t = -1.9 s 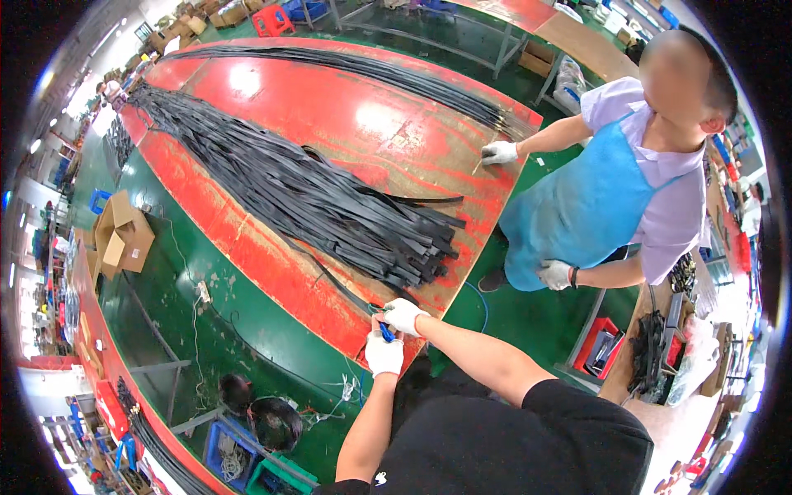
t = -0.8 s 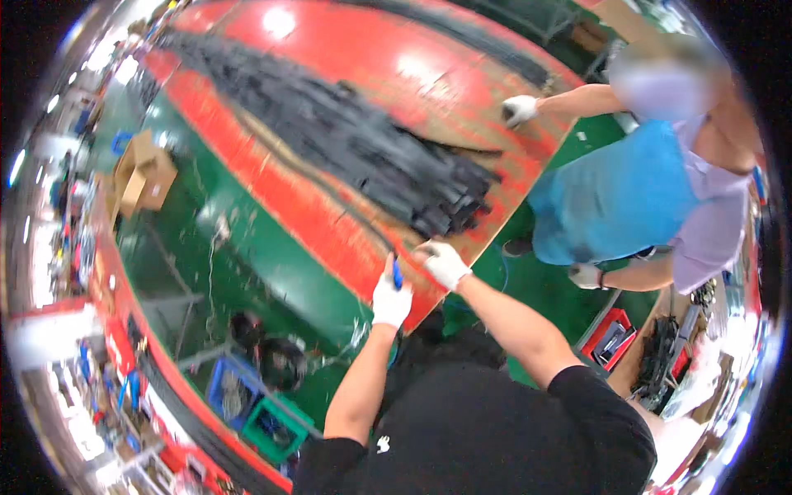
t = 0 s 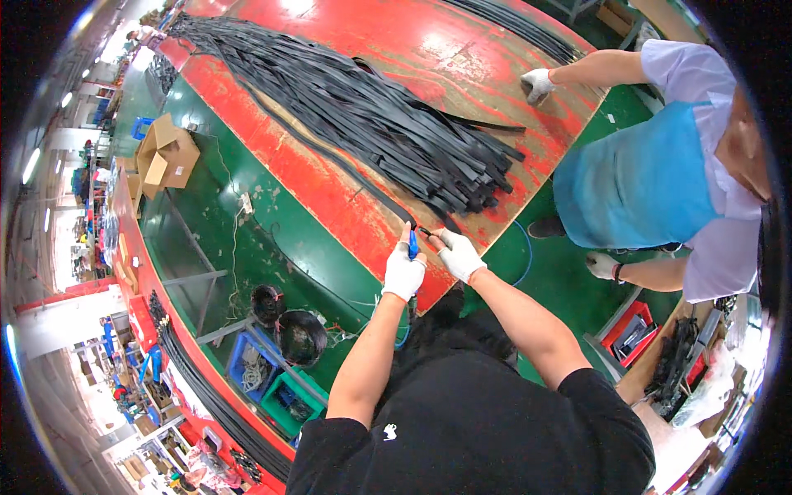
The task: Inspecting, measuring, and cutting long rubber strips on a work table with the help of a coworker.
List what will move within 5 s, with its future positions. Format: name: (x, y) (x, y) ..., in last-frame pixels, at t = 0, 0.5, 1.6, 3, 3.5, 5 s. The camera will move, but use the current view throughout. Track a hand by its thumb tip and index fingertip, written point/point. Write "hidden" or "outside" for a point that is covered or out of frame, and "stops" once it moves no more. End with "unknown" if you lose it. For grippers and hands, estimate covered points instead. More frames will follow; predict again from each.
long flat black sleeve strip: (334, 158) (334, 159) (334, 157) (337, 159) (337, 160) (370, 194)
blue air blow gun: (412, 245) (413, 243) (416, 243) (418, 247) (424, 245) (434, 258)
left hand: (421, 257)/(407, 223) (420, 252)/(404, 219) (421, 253)/(401, 218) (421, 259)/(403, 226) (430, 253)/(406, 228) (441, 263)/(418, 237)
right hand: (431, 239)/(430, 235) (425, 237)/(424, 233) (422, 236)/(420, 233) (416, 230)/(412, 222) (421, 230)/(415, 224) (428, 233)/(424, 236)

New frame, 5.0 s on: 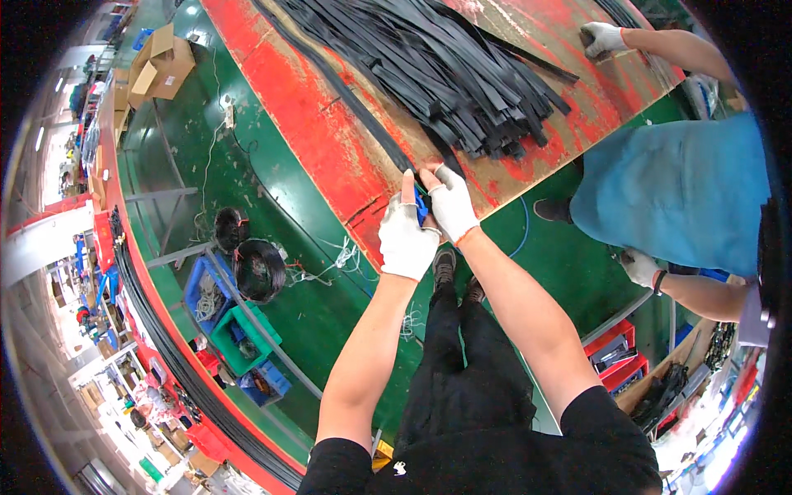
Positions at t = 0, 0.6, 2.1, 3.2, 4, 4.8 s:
long flat black sleeve strip: (351, 101) (340, 92) (340, 89) (339, 84) (318, 65) (320, 65)
blue air blow gun: (421, 205) (393, 181) (388, 177) (387, 173) (379, 166) (362, 165)
thin black cable: (421, 182) (415, 191) (421, 189) (415, 189) (409, 163) (396, 178)
left hand: (429, 215)/(405, 171) (398, 180)/(381, 150) (397, 187)/(387, 157) (395, 186)/(391, 156) (391, 174)/(384, 145) (370, 166)/(357, 139)
right hand: (420, 169)/(414, 173) (412, 169)/(407, 178) (414, 196)/(414, 186) (417, 200)/(413, 185) (402, 174)/(407, 181) (395, 183)/(390, 180)

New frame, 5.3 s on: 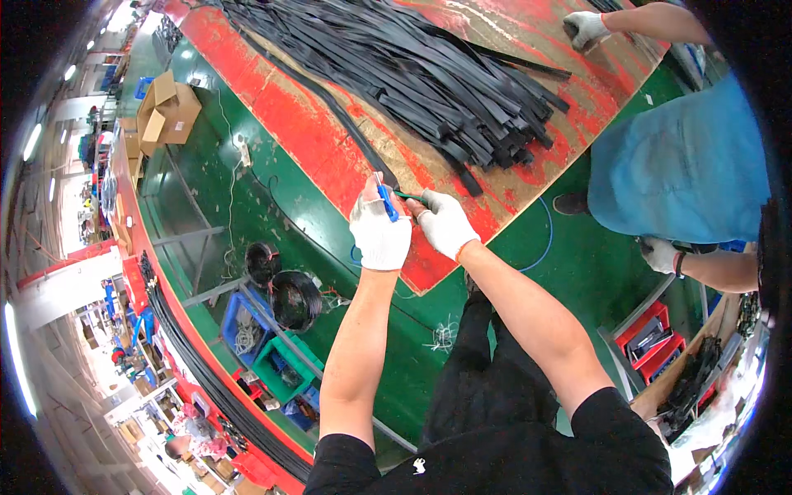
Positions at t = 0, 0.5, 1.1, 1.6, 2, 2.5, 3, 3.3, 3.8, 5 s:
long flat black sleeve strip: (332, 104) (336, 116) (340, 123) (339, 120) (339, 127) (343, 137) (339, 134) (333, 123) (320, 119) (359, 154)
blue air blow gun: (387, 203) (406, 214) (411, 217) (380, 194) (379, 211) (401, 216) (402, 215) (399, 216) (388, 211) (444, 255)
thin black cable: (412, 198) (415, 202) (415, 205) (415, 206) (419, 210) (421, 215) (423, 219) (424, 222) (459, 265) (466, 255)
left hand: (391, 194)/(376, 174) (404, 209)/(398, 187) (409, 213)/(400, 189) (401, 190)/(384, 175) (400, 205)/(382, 191) (412, 212)/(384, 197) (408, 213)/(383, 200) (406, 219)/(385, 202) (399, 215)/(382, 203) (447, 261)/(422, 230)
right hand: (412, 203)/(411, 203) (414, 201)/(410, 199) (408, 188)/(403, 193) (414, 193)/(413, 204) (416, 195)/(412, 199) (416, 195)/(414, 205) (411, 195)/(409, 204) (439, 222)/(441, 203) (497, 303)/(494, 303) (487, 278)/(481, 282)

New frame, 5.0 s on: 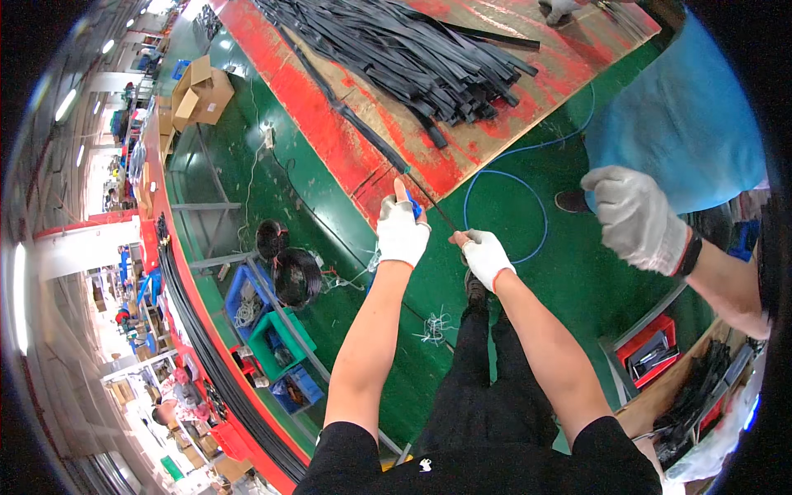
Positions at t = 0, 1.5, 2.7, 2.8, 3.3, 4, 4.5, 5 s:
long flat black sleeve strip: (340, 109) (341, 113) (323, 95) (320, 102) (298, 86) (323, 107) (327, 115) (318, 124)
thin black cable: (438, 212) (441, 221) (491, 283) (512, 322) (496, 316) (500, 335) (517, 351) (516, 354)
left hand: (417, 214)/(393, 179) (420, 206)/(387, 170) (408, 211)/(384, 172) (388, 204)/(365, 164) (380, 185)/(356, 158) (417, 224)/(403, 203) (428, 245)/(415, 224) (433, 253)/(419, 234)
right hand: (457, 235)/(454, 243) (455, 236)/(451, 245) (543, 354)/(539, 362) (538, 363)/(534, 370) (541, 402)/(538, 400) (545, 404)/(539, 412) (563, 431)/(561, 432) (565, 438)/(563, 437)

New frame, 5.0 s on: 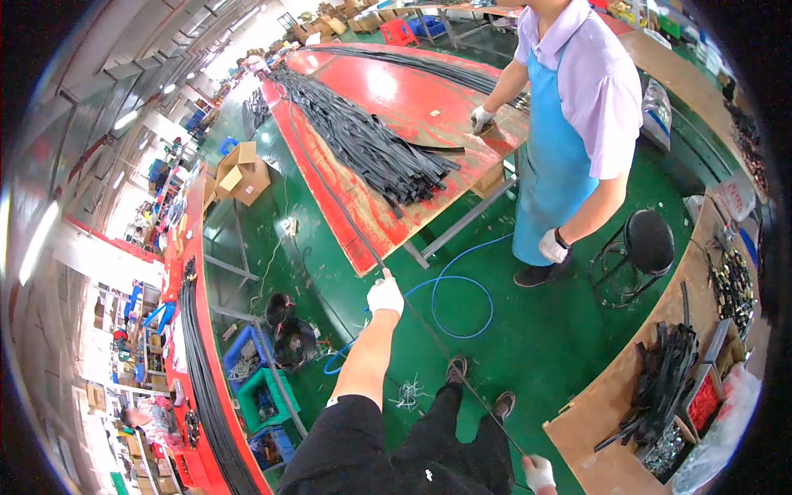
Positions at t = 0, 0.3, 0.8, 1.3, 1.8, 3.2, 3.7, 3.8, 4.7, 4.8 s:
long flat black sleeve strip: (332, 194) (330, 189) (339, 189) (348, 210) (365, 222) (368, 233) stops
thin black cable: (464, 377) (455, 367) (457, 363) (462, 375) (474, 390) (478, 400) (480, 391) (480, 395) (495, 411) (485, 402)
left hand: (391, 282)/(384, 271) (389, 286)/(381, 272) (403, 299)/(395, 282) (411, 316)/(401, 299) (426, 333)/(417, 317) (435, 351)/(424, 333) (444, 350)/(432, 331) (439, 348)/(426, 326) (447, 358)/(439, 337) (443, 353)/(434, 330)
right hand: (524, 459)/(524, 462) (506, 437)/(505, 443) (500, 426)/(500, 427) (502, 431)/(501, 433) (510, 441)/(507, 441) (515, 443)/(513, 448) (511, 426)/(509, 426) (520, 440)/(519, 446) (530, 470)/(530, 468) (517, 443)/(519, 440)

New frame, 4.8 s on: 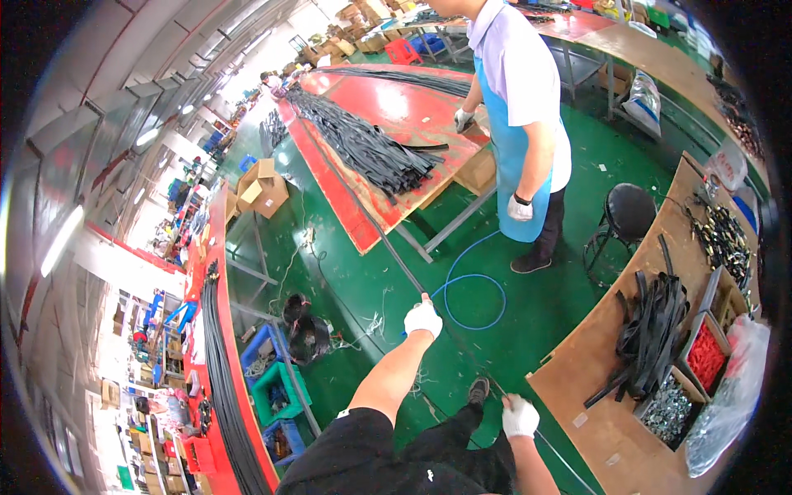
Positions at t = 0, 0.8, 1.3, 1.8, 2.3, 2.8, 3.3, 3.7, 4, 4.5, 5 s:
long flat black sleeve strip: (364, 210) (362, 192) (341, 189) (354, 188) (362, 186) (365, 181) (373, 187) (369, 184) (374, 176) (371, 175) (366, 178)
thin black cable: (473, 361) (465, 332) (473, 329) (506, 312) (482, 292) (455, 250) (468, 257) (450, 239) (457, 231) (455, 234) (438, 229)
left hand: (430, 314)/(423, 295) (434, 300)/(425, 281) (431, 296)/(427, 281) (454, 278)/(449, 268) (445, 263)/(437, 252) (443, 249)/(437, 235) (441, 245)/(443, 239) (435, 236)/(428, 222) (442, 234)/(437, 218) (432, 226)/(429, 218) (430, 231)/(425, 222)
right hand: (506, 403)/(509, 403) (479, 357)/(481, 357) (541, 429)/(539, 424) (539, 347)/(541, 349) (504, 316)/(501, 325) (458, 251)/(461, 257) (483, 271)/(485, 278) (446, 237)/(445, 243) (455, 220)/(457, 230) (454, 225)/(453, 237) (434, 219)/(431, 229)

